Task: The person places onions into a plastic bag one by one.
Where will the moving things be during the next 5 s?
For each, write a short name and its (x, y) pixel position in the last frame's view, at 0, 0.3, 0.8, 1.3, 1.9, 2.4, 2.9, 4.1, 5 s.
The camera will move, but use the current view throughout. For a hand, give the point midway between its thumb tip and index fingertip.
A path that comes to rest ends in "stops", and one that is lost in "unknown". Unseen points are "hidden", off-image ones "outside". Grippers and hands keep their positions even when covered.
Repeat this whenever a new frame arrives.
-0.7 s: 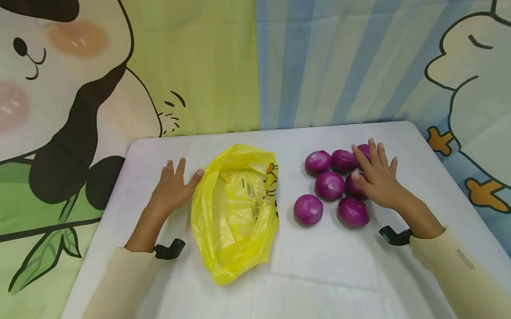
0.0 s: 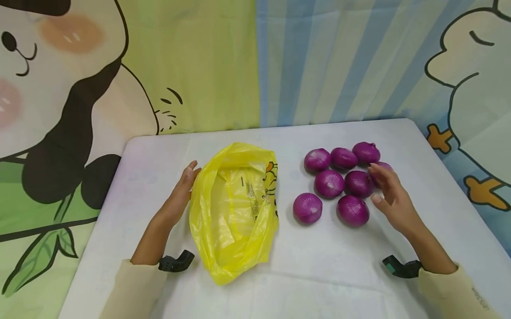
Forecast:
yellow plastic bag: (235, 211) (235, 211) (237, 211) (238, 211) (238, 213) (237, 214) (238, 215) (239, 219) (238, 222)
purple onion: (352, 210) (352, 210) (351, 209) (348, 207) (349, 207) (348, 200) (334, 193) (292, 175) (250, 173)
left hand: (191, 165) (199, 172) (205, 176) (206, 175) (202, 175) (200, 175) (202, 176) stops
right hand: (368, 180) (360, 196) (349, 206) (344, 207) (347, 208) (347, 200) (335, 193) (291, 174) (247, 169)

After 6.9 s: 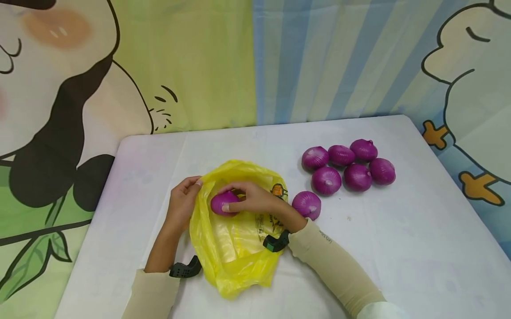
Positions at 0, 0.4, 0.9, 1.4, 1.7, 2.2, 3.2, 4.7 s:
right hand: (218, 201) (219, 202) (219, 203) (220, 198) (223, 197) (233, 193) (266, 188) (297, 196)

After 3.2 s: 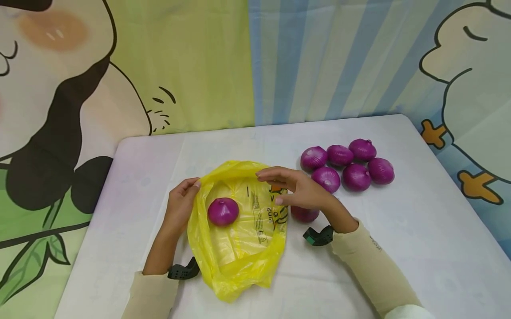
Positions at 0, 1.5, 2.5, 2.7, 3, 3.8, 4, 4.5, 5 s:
purple onion: (304, 211) (304, 211) (304, 207) (304, 207) (305, 201) (292, 195) (286, 192) (267, 180) (257, 176)
right hand: (265, 188) (296, 197) (293, 205) (293, 202) (295, 194) (282, 187) (276, 184) (257, 173) (246, 168)

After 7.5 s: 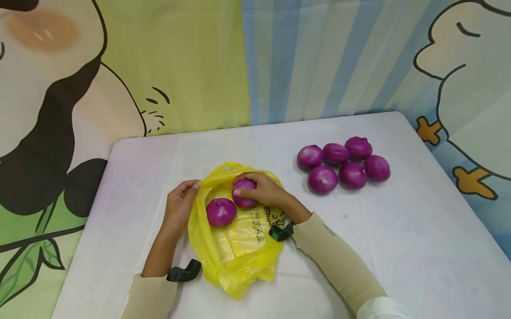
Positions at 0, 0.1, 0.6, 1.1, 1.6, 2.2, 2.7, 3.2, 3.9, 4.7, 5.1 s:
right hand: (231, 188) (231, 189) (232, 190) (241, 186) (251, 184) (272, 183) (291, 179) (316, 171) (318, 169) unknown

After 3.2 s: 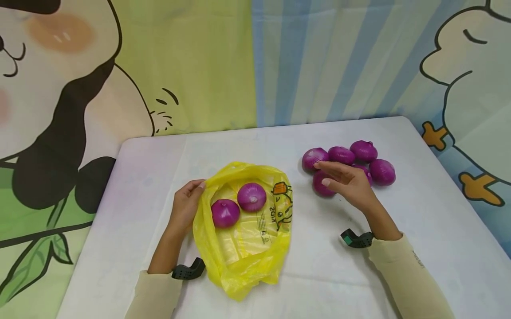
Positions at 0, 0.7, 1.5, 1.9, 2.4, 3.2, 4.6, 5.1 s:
purple onion: (323, 183) (326, 183) (326, 183) (325, 183) (324, 181) (309, 177) (266, 170) (248, 176)

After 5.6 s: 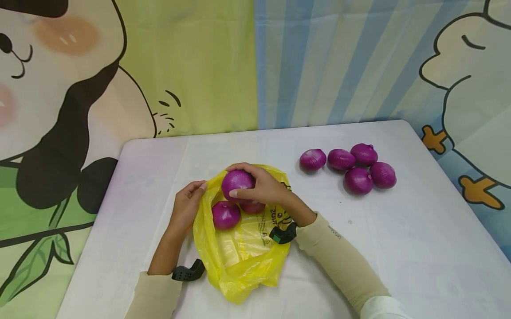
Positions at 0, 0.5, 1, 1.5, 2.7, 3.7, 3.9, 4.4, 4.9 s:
right hand: (227, 182) (223, 188) (227, 187) (236, 184) (268, 162) (312, 145) (311, 145) (302, 147) (297, 153)

